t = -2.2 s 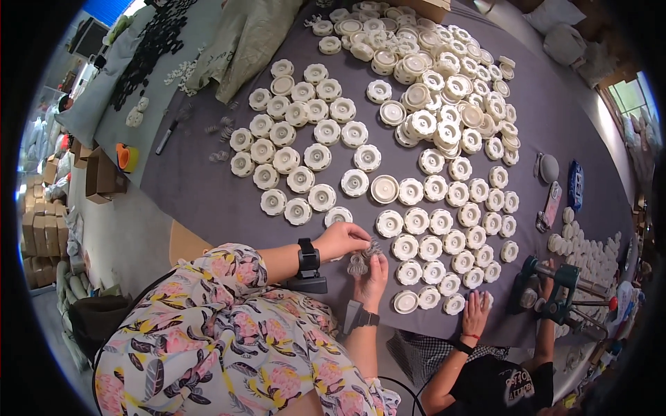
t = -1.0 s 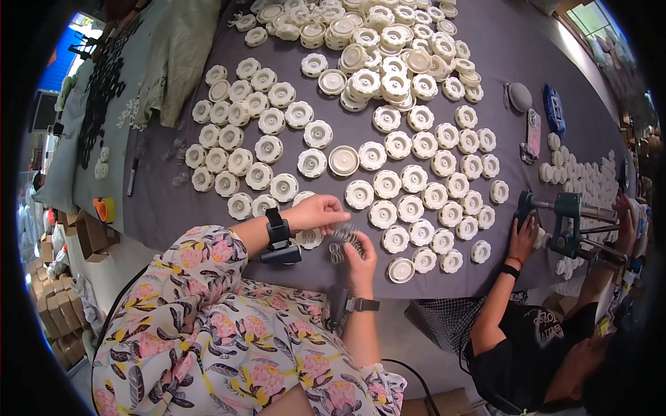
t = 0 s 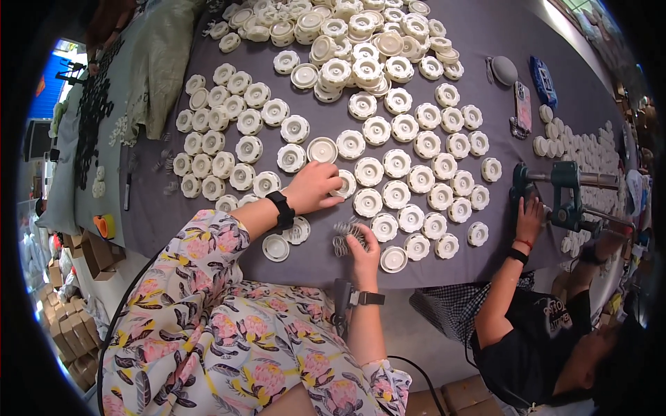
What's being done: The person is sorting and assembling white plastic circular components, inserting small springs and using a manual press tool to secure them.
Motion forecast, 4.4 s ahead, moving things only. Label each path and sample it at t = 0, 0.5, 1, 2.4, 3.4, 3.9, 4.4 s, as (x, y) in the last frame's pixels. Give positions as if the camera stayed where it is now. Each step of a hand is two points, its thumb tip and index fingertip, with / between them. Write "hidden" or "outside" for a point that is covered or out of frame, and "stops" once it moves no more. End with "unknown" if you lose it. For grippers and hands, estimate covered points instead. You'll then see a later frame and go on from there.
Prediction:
bunch of metal springs: (348, 238) (328, 240) (344, 237) (347, 241) (343, 239) (340, 232) (343, 225)
left hand: (339, 197)/(334, 187) (329, 222)/(334, 216) (326, 152)/(325, 140) (315, 161)/(320, 147) (318, 162)/(322, 153) (338, 229)/(344, 212) (341, 199)/(333, 211)
right hand: (347, 236)/(352, 226) (333, 237)/(333, 224) (353, 233)/(354, 221) (356, 236)/(356, 226) (353, 235)/(353, 224) (358, 227)/(350, 216) (356, 225)/(360, 215)

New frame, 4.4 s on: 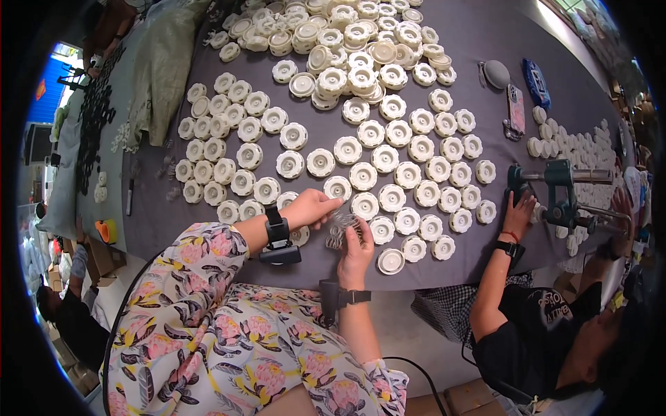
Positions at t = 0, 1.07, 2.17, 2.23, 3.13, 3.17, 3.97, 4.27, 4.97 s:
bunch of metal springs: (341, 228) (341, 231) (345, 233) (343, 232) (338, 241) (339, 242) (349, 237) (347, 232) (351, 237)
left hand: (339, 203)/(331, 215) (333, 226)/(339, 215) (342, 154)/(352, 140) (342, 155)/(350, 142) (352, 186)/(358, 175) (357, 184)/(363, 173) (353, 218)/(361, 198) (339, 239)/(345, 218) (355, 228)/(357, 211)
right hand: (354, 228)/(358, 218) (336, 232)/(343, 221) (343, 230)/(353, 221) (342, 229)/(352, 221) (346, 233)/(345, 224) (346, 233)/(345, 225) (360, 231)/(356, 223) (365, 233)/(364, 223) (362, 238)/(351, 222)

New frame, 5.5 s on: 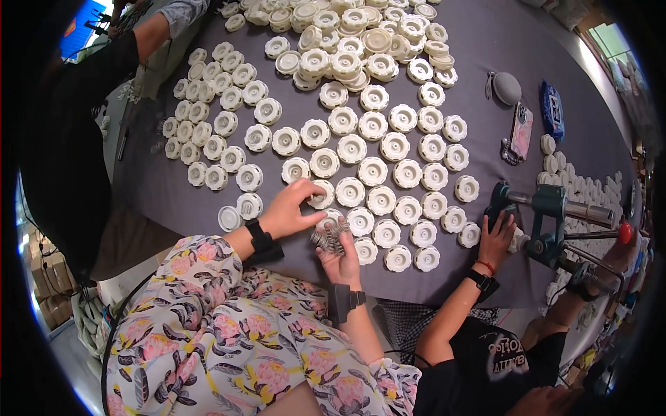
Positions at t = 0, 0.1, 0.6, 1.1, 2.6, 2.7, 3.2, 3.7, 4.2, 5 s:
bunch of metal springs: (331, 234) (335, 234) (333, 241) (313, 251) (365, 248) (363, 250) (361, 256) (372, 259) (364, 257) (365, 249)
small metal spring: hidden hidden hidden hidden hidden hidden (340, 232) (357, 220) stops
left hand: (321, 215)/(324, 195) (327, 243)/(333, 221) (318, 237)/(321, 221) (307, 261)/(315, 249) (329, 234)/(334, 220) (329, 235)/(336, 220) (341, 241)/(343, 229) (356, 231)/(363, 218) (363, 255)/(373, 241) (358, 238)/(348, 235)
right hand: (342, 233)/(337, 219) (348, 234)/(345, 218) (338, 243)/(337, 225) (315, 259)/(310, 243) (363, 248)/(373, 238) (365, 249)/(372, 237) (372, 254)/(370, 241) (380, 257)/(381, 245) (372, 251)/(369, 242) (351, 246)/(363, 236)

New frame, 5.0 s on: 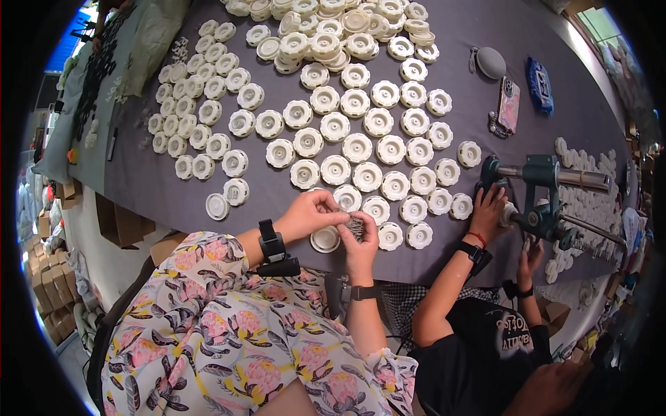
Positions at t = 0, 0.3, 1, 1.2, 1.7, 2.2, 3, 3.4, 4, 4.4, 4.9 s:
bunch of metal springs: (354, 227) (348, 227) (345, 222) (380, 221) (355, 228) (357, 224) (357, 229) (346, 220) (354, 206) (347, 219) (337, 214)
small metal spring: hidden hidden hidden (315, 205) (332, 169) stops
small metal spring: hidden hidden hidden hidden hidden hidden hidden hidden (322, 158) (334, 126) (336, 127)
left hand: (346, 216)/(335, 214) (337, 202)/(326, 224) (325, 217)/(323, 218) (313, 200)/(318, 199) (330, 177)/(331, 166) (337, 191)/(339, 183) (356, 227)/(372, 210) (341, 213)/(349, 203) (321, 159)/(321, 155) (332, 132)/(338, 120) (332, 132)/(341, 120)
right hand: (340, 225)/(351, 215) (339, 228)/(351, 220) (344, 221)/(348, 211) (383, 213)/(387, 205) (359, 219)/(362, 210) (361, 212)/(361, 205) (372, 215)/(361, 201) (357, 216)/(342, 204) (347, 202)/(353, 193) (347, 211)/(349, 204) (339, 206)/(338, 199)

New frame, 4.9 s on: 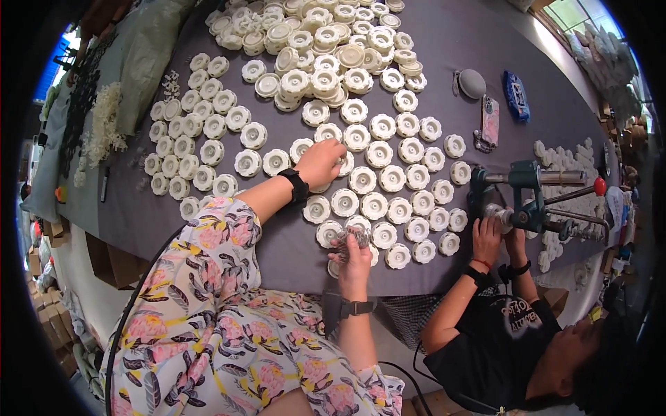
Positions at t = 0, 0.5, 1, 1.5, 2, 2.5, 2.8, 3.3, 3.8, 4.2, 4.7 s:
bunch of metal springs: (351, 242) (351, 243) (345, 249) (358, 232) (370, 232) (366, 236) (369, 233) (357, 234) (358, 235) (350, 238) (347, 220)
small metal spring: hidden hidden hidden hidden (342, 209) (326, 130) (329, 134) (322, 133) (325, 134) stops
left hand: (336, 166)/(344, 153) (336, 168)/(339, 155) (348, 234)/(362, 231) (345, 225)/(344, 224) (341, 209)/(336, 218) (326, 139)/(330, 128) (327, 141)/(334, 131) (320, 141)/(329, 127) (323, 140)/(324, 131) (337, 174)/(342, 158) (345, 198)/(328, 211)
right hand: (352, 235)/(349, 229) (352, 237)/(349, 231) (354, 239)/(336, 242) (365, 231)/(363, 227) (367, 229)/(371, 218) (367, 234)/(368, 230) (369, 232)/(369, 229) (355, 231)/(354, 225) (359, 232)/(356, 229) (353, 229)/(350, 226) (345, 224)/(355, 211)

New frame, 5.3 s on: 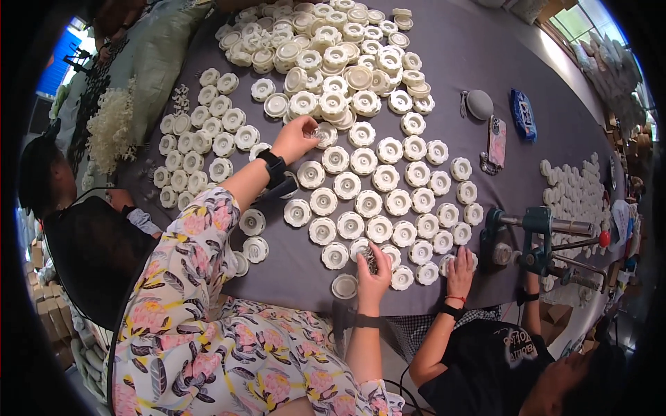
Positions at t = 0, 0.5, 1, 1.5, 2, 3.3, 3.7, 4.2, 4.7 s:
bunch of metal springs: (369, 260) (370, 254) (357, 259) (350, 236) (379, 248) (378, 268) (373, 261) (351, 277) (388, 272)
small metal spring: (314, 133) (325, 133) (323, 141) (319, 138) (317, 135) (356, 132) stops
small metal spring: hidden hidden hidden hidden hidden hidden hidden (351, 252) (366, 227)
left hand: (319, 140)/(316, 127) (322, 147)/(328, 129) (327, 151)/(332, 137) (340, 235)/(347, 220) (321, 143)/(320, 131) (355, 135)/(356, 122) (371, 261)/(380, 252) (352, 263)/(358, 253) (368, 232)/(370, 222)
right hand: (358, 257)/(370, 245) (359, 253)/(364, 243) (375, 251)/(361, 244) (351, 236)/(351, 223) (378, 246)/(386, 238) (397, 258)/(385, 252) (386, 250)/(373, 243) (353, 267)/(345, 263) (379, 270)/(389, 262)

